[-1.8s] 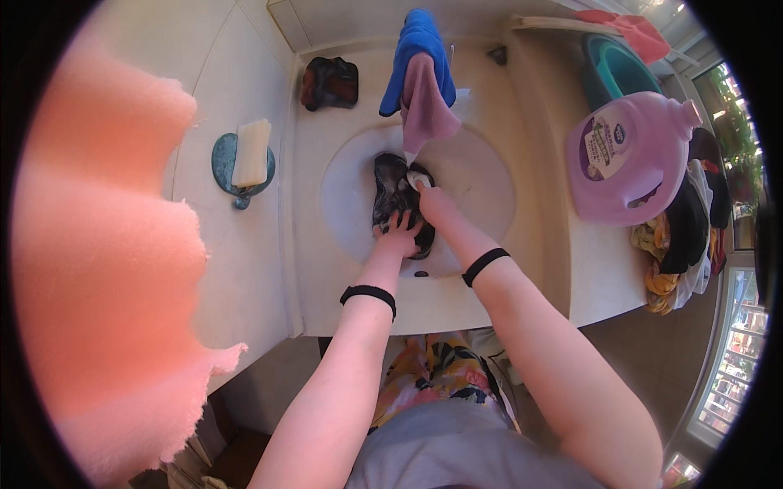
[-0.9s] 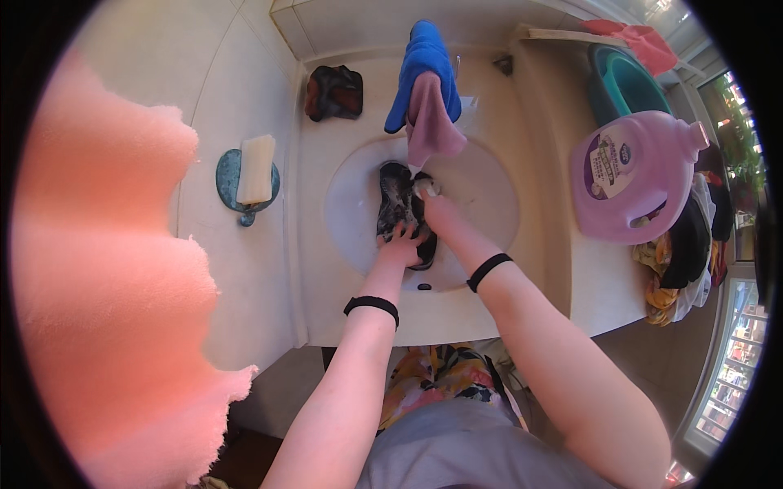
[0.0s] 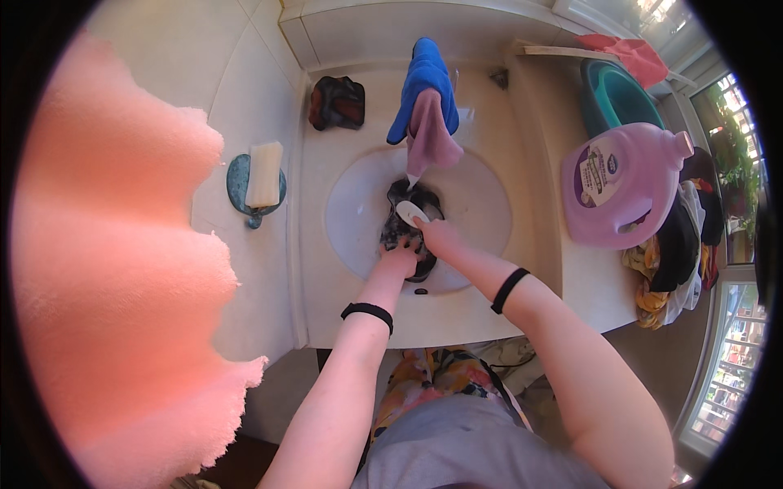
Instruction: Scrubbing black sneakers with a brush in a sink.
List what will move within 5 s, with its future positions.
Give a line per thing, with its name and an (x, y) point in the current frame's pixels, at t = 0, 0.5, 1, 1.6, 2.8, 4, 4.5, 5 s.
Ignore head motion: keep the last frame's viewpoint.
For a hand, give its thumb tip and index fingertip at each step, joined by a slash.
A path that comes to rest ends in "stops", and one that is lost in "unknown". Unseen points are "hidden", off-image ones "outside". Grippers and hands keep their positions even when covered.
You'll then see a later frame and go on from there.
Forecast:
white scrub brush: (411, 214) (426, 197) (414, 186) (416, 197) (433, 205) (429, 195) (412, 200) (400, 225)
black sneakers: (410, 229) (412, 226) (410, 226) (419, 230) (416, 206) (415, 215) (413, 217) (419, 213)
left hand: (408, 260)/(426, 254) (418, 260)/(430, 258) (413, 260)/(424, 256) (422, 262)/(431, 252) (407, 245)/(415, 216) (395, 231)/(392, 228) (388, 240)/(389, 231) (389, 243)/(388, 235)
right hand: (426, 227)/(414, 212) (445, 212)/(432, 197) (432, 205)/(418, 191) (431, 219)/(419, 202) (437, 214)/(421, 204) (435, 220)/(427, 202) (420, 224)/(413, 206) (425, 239)/(414, 222)

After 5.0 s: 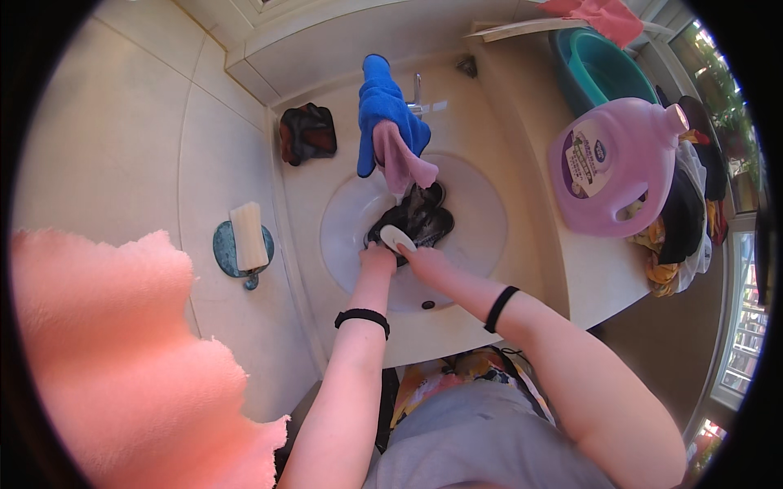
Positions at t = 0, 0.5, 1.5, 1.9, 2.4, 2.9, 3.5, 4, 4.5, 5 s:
white scrub brush: (396, 240) (401, 240) (421, 229) (405, 232) (423, 221) (418, 201) (410, 210) (410, 219) (423, 216) (390, 228)
black sneakers: (414, 222) (409, 225) (416, 251) (409, 251) (422, 250) (419, 242) (417, 251) (412, 249) (419, 248) (397, 249)
left hand: (389, 259)/(388, 251) (394, 266)/(391, 261) (403, 261)/(400, 237) (401, 266)/(391, 236) (414, 263)/(406, 231) (405, 249)/(404, 232) (404, 252)/(405, 233) (398, 251)/(397, 233) (405, 252)/(405, 245) (398, 252)/(392, 242)
right hand: (423, 249)/(409, 234) (433, 247)/(418, 230) (441, 237)/(425, 224) (427, 249)/(405, 233) (447, 236)/(424, 222) (436, 214)/(417, 200) (425, 228)/(413, 215) (426, 235)/(412, 220) (439, 228)/(422, 214) (407, 236)/(395, 231)

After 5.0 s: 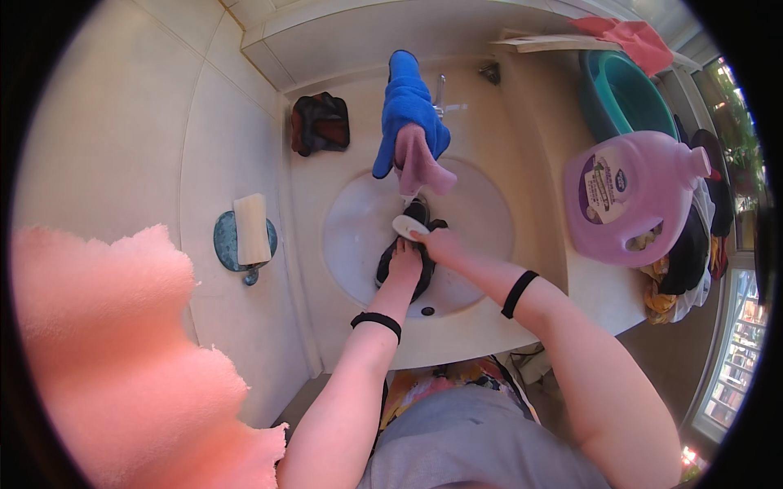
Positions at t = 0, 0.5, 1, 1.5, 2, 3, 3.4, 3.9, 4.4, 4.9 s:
white scrub brush: (410, 227) (459, 244) (441, 228) (433, 221) (408, 211) (445, 213) (443, 203) (436, 209) (419, 227) (443, 223)
black sneakers: (412, 248) (427, 255) (424, 231) (421, 233) (417, 237) (427, 231) (425, 231) (424, 231) (423, 237) (434, 243)
left hand: (413, 251)/(408, 240) (417, 235)/(418, 228) (444, 267)/(450, 245) (439, 269)/(449, 251) (437, 272)/(445, 252) (440, 275)/(450, 253) (437, 269)/(449, 250) (436, 271)/(449, 253) (436, 269)/(440, 257) (417, 259)/(434, 240)
right hand: (425, 238)/(414, 231) (472, 254)/(459, 245) (460, 241)/(449, 229) (444, 235)/(431, 223) (424, 231)/(411, 219) (450, 229)/(446, 213) (444, 216)/(444, 200) (438, 222)/(435, 209) (428, 237)/(419, 230) (453, 227)/(443, 220)

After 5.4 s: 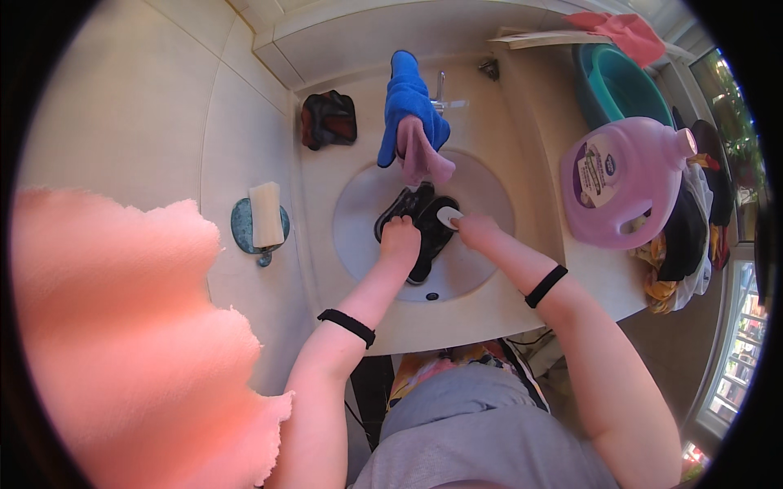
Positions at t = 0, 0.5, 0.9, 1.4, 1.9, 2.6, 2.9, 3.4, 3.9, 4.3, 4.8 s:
white scrub brush: (450, 218) (422, 228) (415, 232) (424, 238) (431, 232) (425, 195) (434, 206) (442, 202) (440, 193) (437, 197) (456, 205)
left hand: (406, 233)/(404, 234) (429, 254)/(425, 243) (418, 263)/(421, 253) (417, 268)/(419, 259) (414, 263)/(398, 222) (431, 254)/(429, 235) (430, 255)/(427, 236) (426, 258)/(423, 238) (430, 249)/(429, 233) (429, 255)/(427, 237) (402, 227)/(406, 205)
right hand: (464, 225)/(452, 220) (437, 239)/(425, 226) (433, 241)/(416, 228) (437, 252)/(426, 238) (445, 240)/(432, 232) (434, 207)/(425, 198) (449, 215)/(436, 206) (451, 213)/(443, 201) (448, 205)/(442, 194) (447, 212)/(438, 198) (466, 218)/(458, 209)

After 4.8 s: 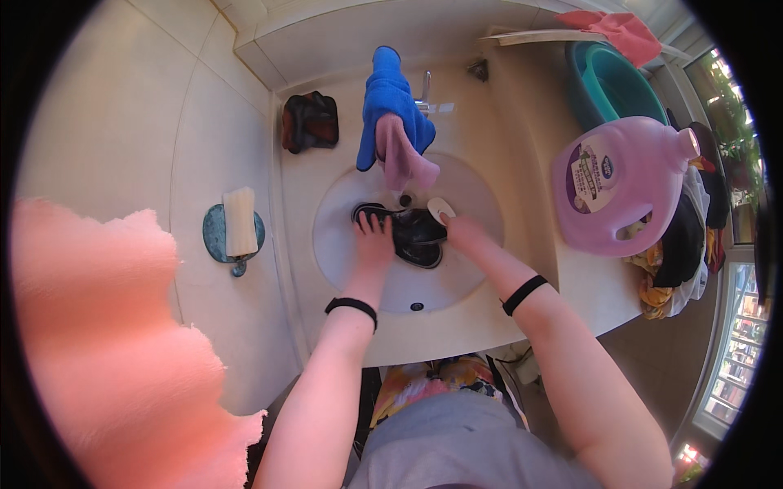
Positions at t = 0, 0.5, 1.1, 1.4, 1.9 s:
white scrub brush: (440, 211) (429, 216) (394, 197) (426, 224) (439, 237)
left hand: (384, 235)/(388, 212) (395, 235)/(395, 215) (399, 239)/(401, 222) (393, 242)/(392, 225) (391, 216)/(388, 216)
right hand: (451, 225)/(442, 216) (432, 231)/(429, 218) (400, 213)/(394, 201) (433, 241)/(427, 226) (454, 259)/(442, 241)

